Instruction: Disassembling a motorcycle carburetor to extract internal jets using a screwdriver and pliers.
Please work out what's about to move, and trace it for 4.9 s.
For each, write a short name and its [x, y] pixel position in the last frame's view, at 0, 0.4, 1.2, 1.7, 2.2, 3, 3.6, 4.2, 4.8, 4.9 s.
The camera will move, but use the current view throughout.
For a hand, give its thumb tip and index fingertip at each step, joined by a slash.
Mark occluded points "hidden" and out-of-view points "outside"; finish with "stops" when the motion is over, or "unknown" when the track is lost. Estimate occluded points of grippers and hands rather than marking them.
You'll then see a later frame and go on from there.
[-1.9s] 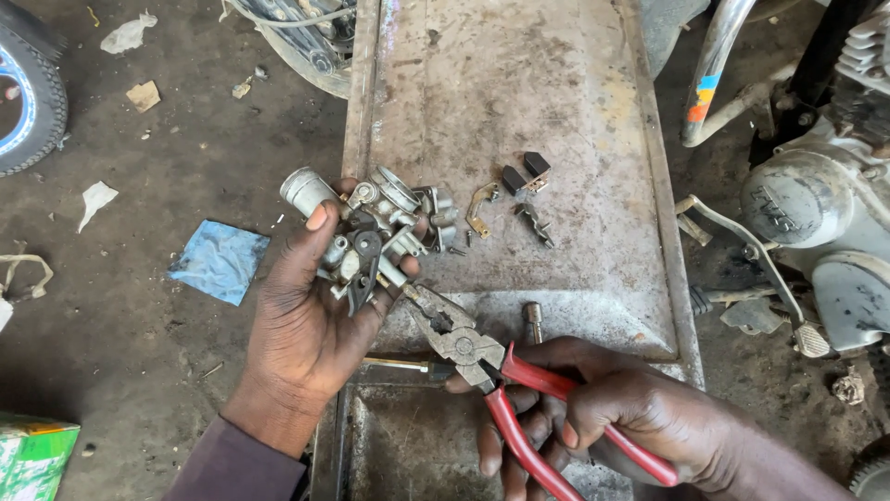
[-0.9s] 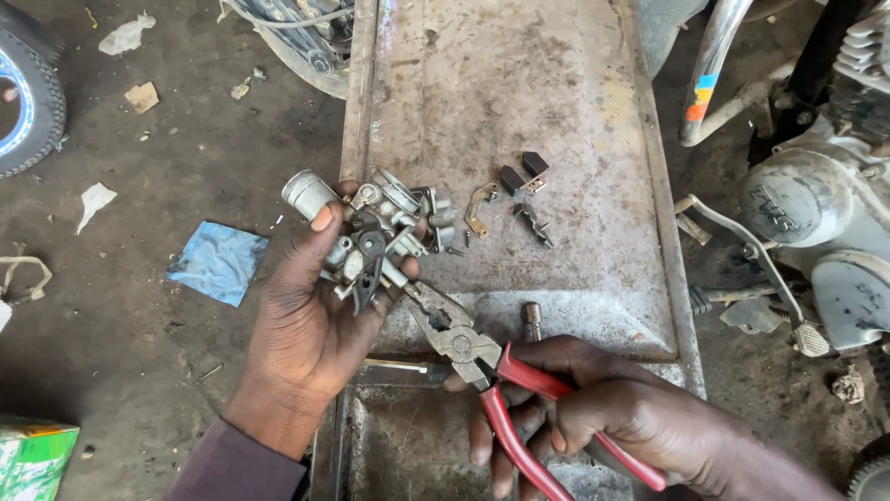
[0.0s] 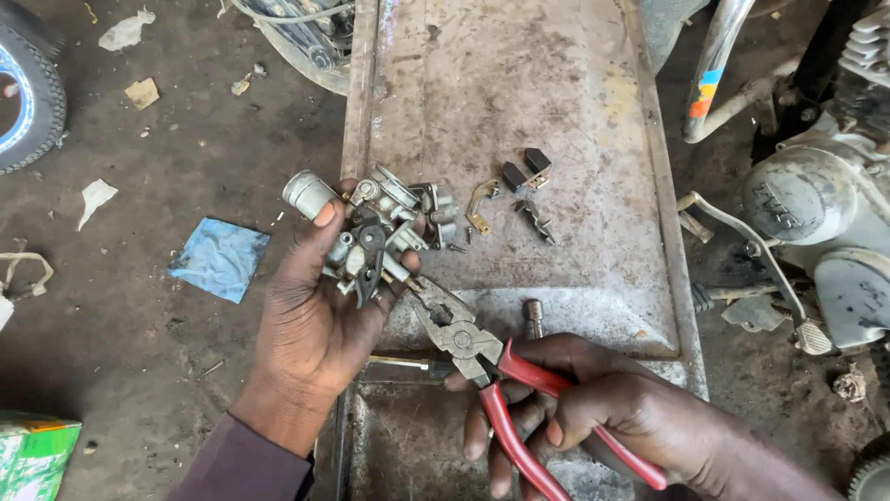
right hand: [563, 444]/[467, 407] [529, 448]/[483, 433] [541, 447]/[483, 430] [564, 448]/[487, 428] [533, 417]/[495, 418] [511, 436]/[484, 436] [571, 442]/[459, 402] [530, 441]/[484, 435] [564, 435]/[447, 401] [534, 443]/[447, 398]

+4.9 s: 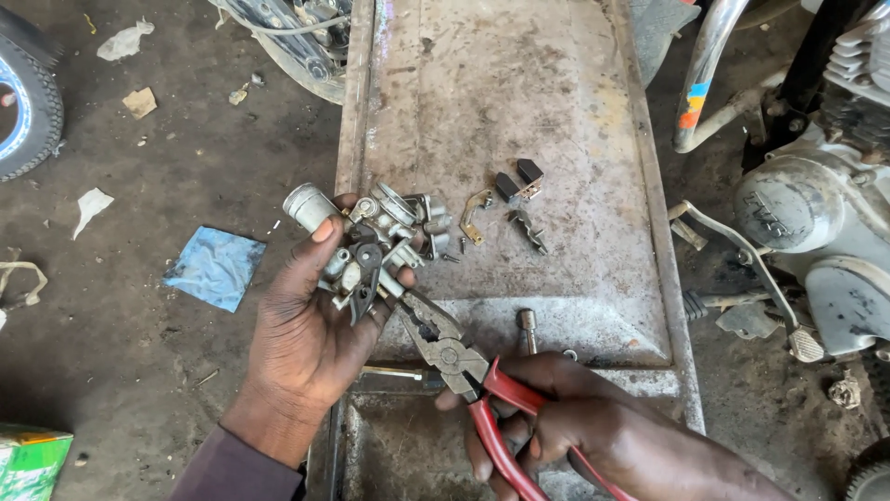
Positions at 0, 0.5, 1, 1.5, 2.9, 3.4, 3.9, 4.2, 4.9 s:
right hand: [526, 455]/[439, 409] [554, 452]/[448, 422] [513, 438]/[472, 422] [539, 450]/[455, 411] [538, 465]/[444, 411] [513, 464]/[465, 448] [550, 458]/[445, 420] [548, 457]/[439, 425] [550, 461]/[434, 421]

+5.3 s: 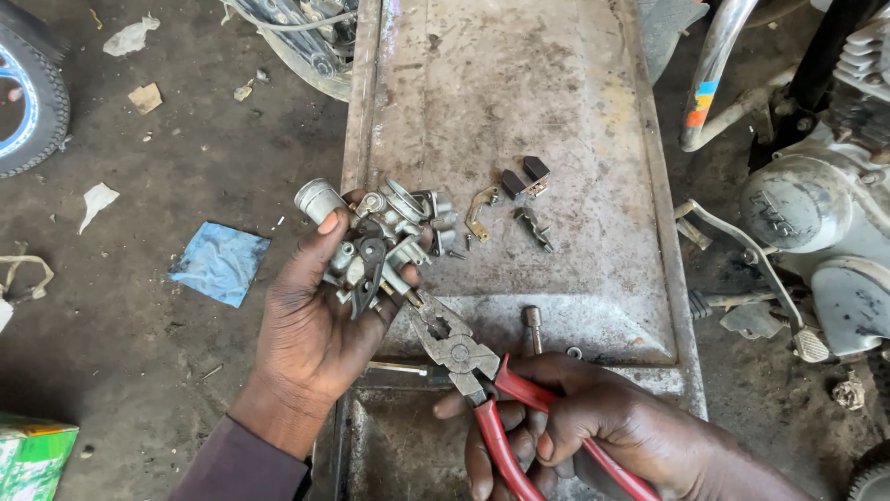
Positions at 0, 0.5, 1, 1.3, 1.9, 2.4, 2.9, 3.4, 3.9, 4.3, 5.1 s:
right hand: [557, 461]/[440, 418] [513, 431]/[478, 433] [565, 449]/[446, 419] [530, 465]/[501, 455] [570, 451]/[450, 419] [519, 436]/[480, 436] [558, 441]/[447, 412] [562, 435]/[463, 411] [519, 429]/[465, 413] [541, 441]/[458, 406] [510, 445]/[476, 450]

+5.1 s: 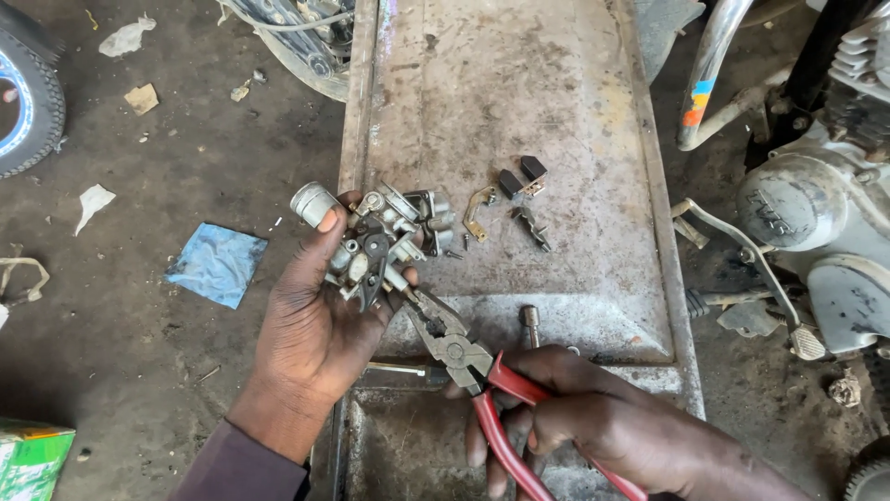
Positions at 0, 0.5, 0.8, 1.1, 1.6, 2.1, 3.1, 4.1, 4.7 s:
right hand: [509, 445]/[475, 451] [520, 429]/[466, 415] [522, 440]/[477, 437] [545, 439]/[446, 407] [536, 439]/[477, 390] [532, 453]/[442, 401] [571, 448]/[447, 404] [539, 457]/[447, 396] [554, 445]/[441, 397]

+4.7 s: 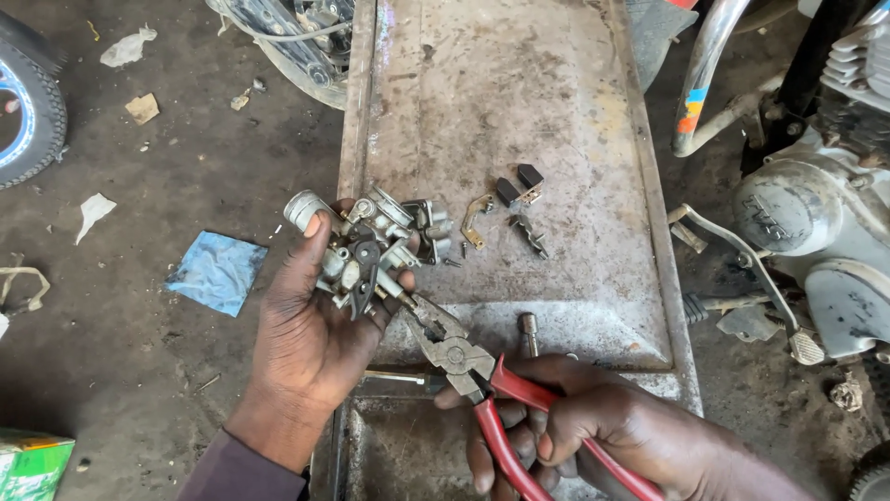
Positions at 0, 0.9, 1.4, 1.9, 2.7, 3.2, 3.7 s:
right hand: [552, 454]/[439, 406] [554, 469]/[441, 421] [518, 429]/[479, 433] [566, 459]/[442, 422] [559, 460]/[443, 417] [525, 436]/[475, 438] [560, 457]/[443, 428]

